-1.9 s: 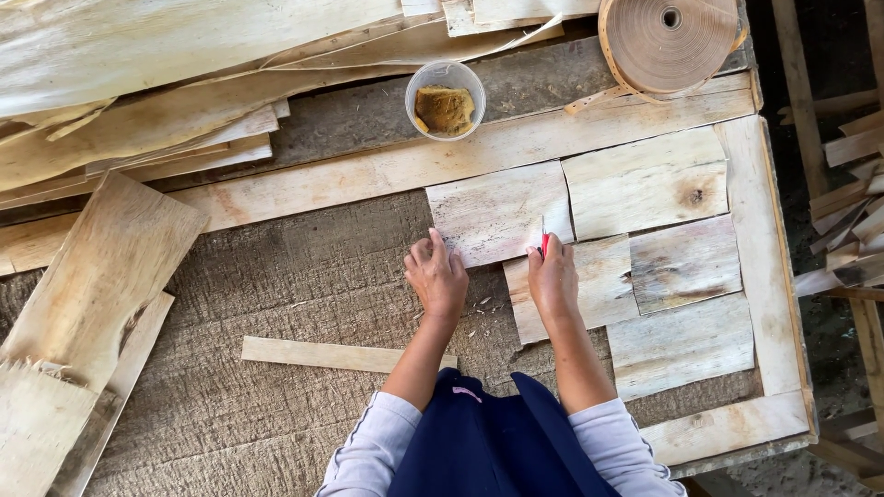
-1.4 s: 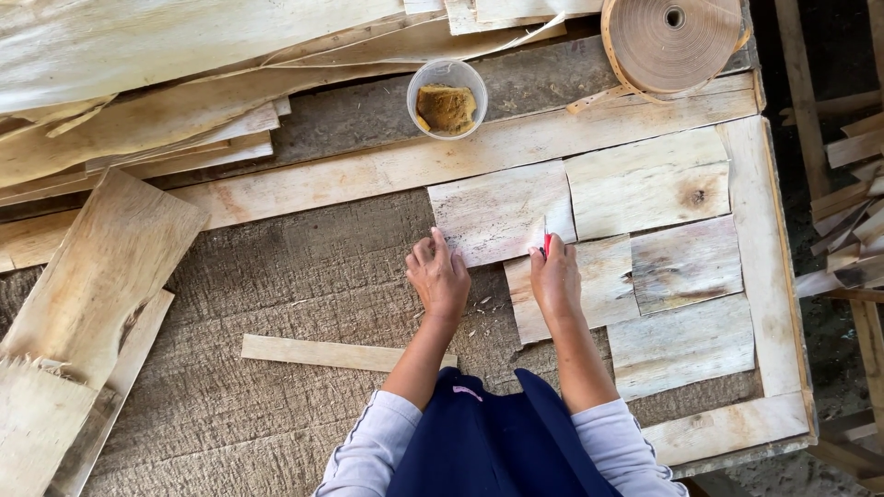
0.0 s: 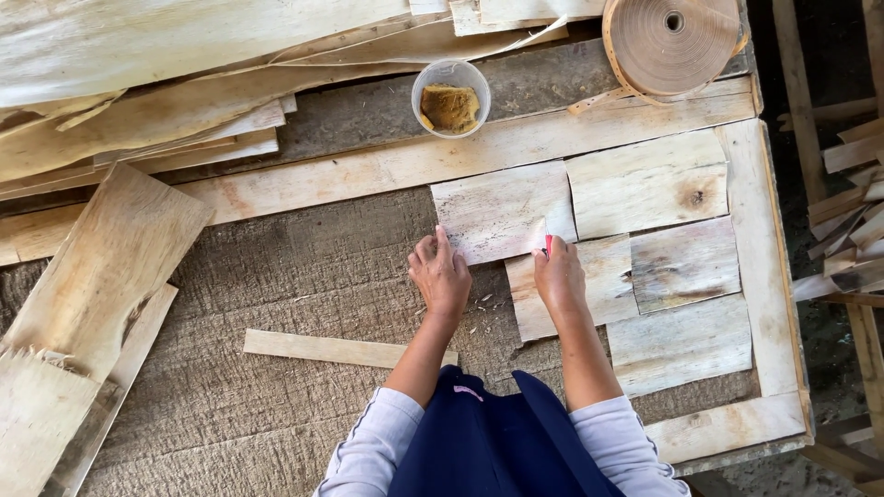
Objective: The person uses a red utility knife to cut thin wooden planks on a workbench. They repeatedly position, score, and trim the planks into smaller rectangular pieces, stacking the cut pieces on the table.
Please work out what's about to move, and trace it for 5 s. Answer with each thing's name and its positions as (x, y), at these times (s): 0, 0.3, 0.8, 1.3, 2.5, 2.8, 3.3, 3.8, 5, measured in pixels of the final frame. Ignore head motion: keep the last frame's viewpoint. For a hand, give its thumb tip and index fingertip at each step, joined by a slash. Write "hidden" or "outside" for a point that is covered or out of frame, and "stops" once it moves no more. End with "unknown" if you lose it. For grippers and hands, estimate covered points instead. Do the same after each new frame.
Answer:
red utility knife: (548, 246) (549, 248) (550, 249) (551, 264) (190, 429) (119, 403) (161, 392) (355, 352) (344, 432)
narrow wooden straightedge strip: (349, 352) (349, 352) (349, 352) (349, 352) (349, 352) (349, 352) (349, 352) (349, 352) (310, 399)
small speckled veneer sheet: (37, 418) (37, 418) (37, 418) (37, 418) (37, 418) (38, 418) (105, 411) (262, 419) (274, 415)
left hand: (454, 256)/(440, 229) (453, 257)/(439, 229) (454, 260)/(438, 231) (452, 263)/(440, 235) (188, 423)/(181, 409) (86, 448)/(73, 440) (133, 436)/(94, 397) (216, 435)/(208, 392) (317, 433)/(286, 395)
right hand: (534, 255)/(549, 250) (536, 256)/(549, 252) (535, 257)/(551, 253) (533, 261)/(544, 260) (172, 448)/(180, 427) (84, 408)/(111, 383) (124, 384)/(138, 373) (357, 364)/(358, 347) (342, 450)/(352, 415)

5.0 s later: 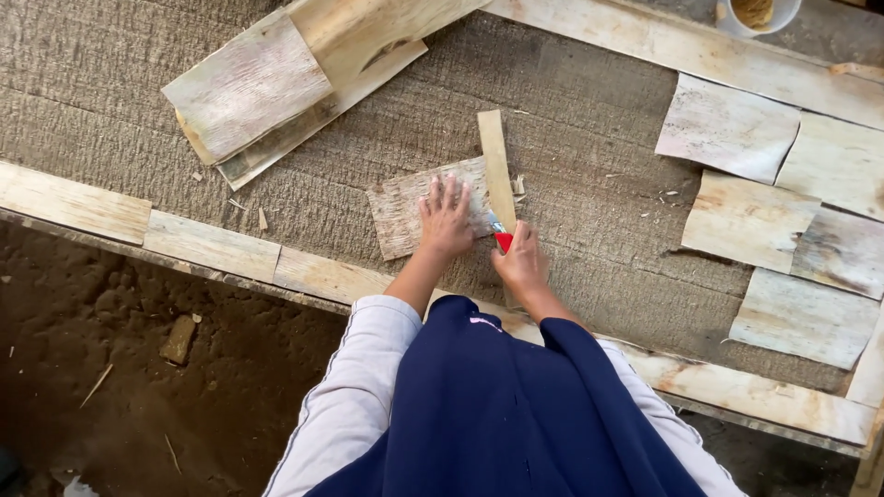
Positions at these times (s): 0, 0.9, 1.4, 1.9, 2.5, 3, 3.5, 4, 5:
red utility knife: (503, 240) (502, 267) (501, 267) (530, 243) (499, 187) (495, 191) (503, 233) (515, 257) (495, 186)
narrow wooden straightedge strip: (500, 193) (484, 209) (484, 209) (489, 221) (487, 219) stops
right hand: (494, 253)/(516, 230) (485, 278)/(508, 246) (484, 279)/(507, 246) (513, 244)/(528, 232) (483, 182)/(499, 184) (477, 188)/(493, 189) (494, 240)/(508, 241) (503, 261)/(519, 265) (481, 186)/(496, 184)

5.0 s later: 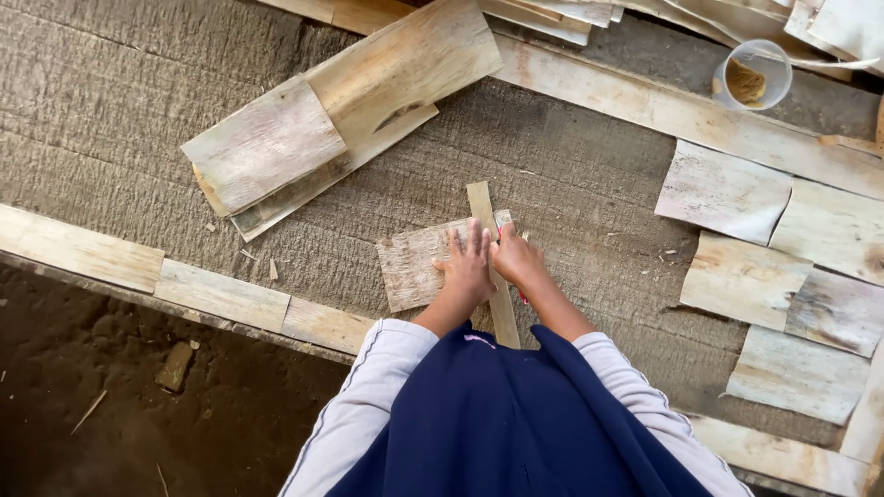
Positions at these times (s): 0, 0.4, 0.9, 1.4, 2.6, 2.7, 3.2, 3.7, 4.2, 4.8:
red utility knife: (503, 243) (503, 270) (513, 306) (504, 237) (514, 296) (515, 307) (507, 237) (502, 232) (506, 267) (517, 303)
right hand: (489, 244)/(503, 240) (499, 273)/(513, 267) (502, 316)/(516, 315) (491, 241)/(508, 237) (504, 305)/(516, 303) (506, 315)/(519, 312) (492, 244)/(509, 244) (489, 239)/(504, 236) (498, 273)/(512, 271) (509, 314)/(521, 313)

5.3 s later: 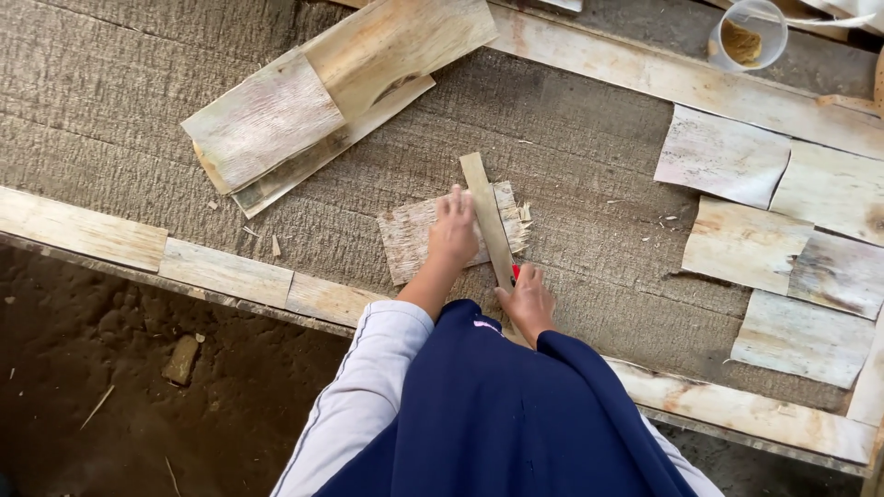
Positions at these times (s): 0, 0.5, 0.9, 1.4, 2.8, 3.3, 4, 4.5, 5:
red utility knife: (517, 275) (546, 250) (527, 267) (547, 258) (503, 227) (502, 227) (502, 247) (508, 258) (504, 243)
narrow wooden straightedge strip: (495, 240) (531, 217) stops
small speckled veneer sheet: (441, 235) (450, 229) (462, 191) (460, 192) (438, 240) stops
left hand: (470, 235)/(468, 197) (452, 206)/(452, 201) (434, 191)/(430, 185) (426, 191)/(423, 181) (483, 250)/(489, 215) stops
right hand: (498, 287)/(521, 279) (526, 253)/(549, 248) (511, 249)/(521, 248) (535, 253)/(546, 244) (489, 229)/(504, 223) (488, 231)/(503, 226) (488, 237)/(502, 232) (490, 251)/(510, 240) (493, 234)/(505, 231)

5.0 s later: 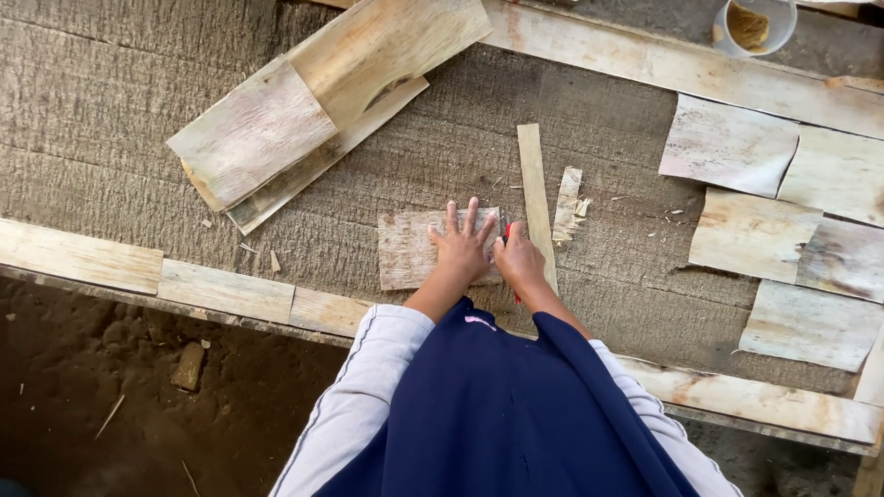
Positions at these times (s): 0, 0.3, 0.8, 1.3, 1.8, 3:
red utility knife: (508, 248) (508, 254) (510, 264) (519, 270) (537, 259) (748, 292)
small speckled veneer sheet: (439, 248) (440, 249) (439, 249) (440, 247) (462, 242) (597, 276)
left hand: (489, 257)/(491, 219) (489, 256)/(491, 220) (493, 255)/(493, 220) (489, 254)/(490, 208) (469, 209)/(478, 183) (541, 243)/(536, 231)
right hand: (496, 240)/(508, 236) (491, 242)/(505, 237) (494, 248)/(510, 240) (503, 268)/(519, 259) (518, 252)/(528, 240) (736, 292)/(750, 284)

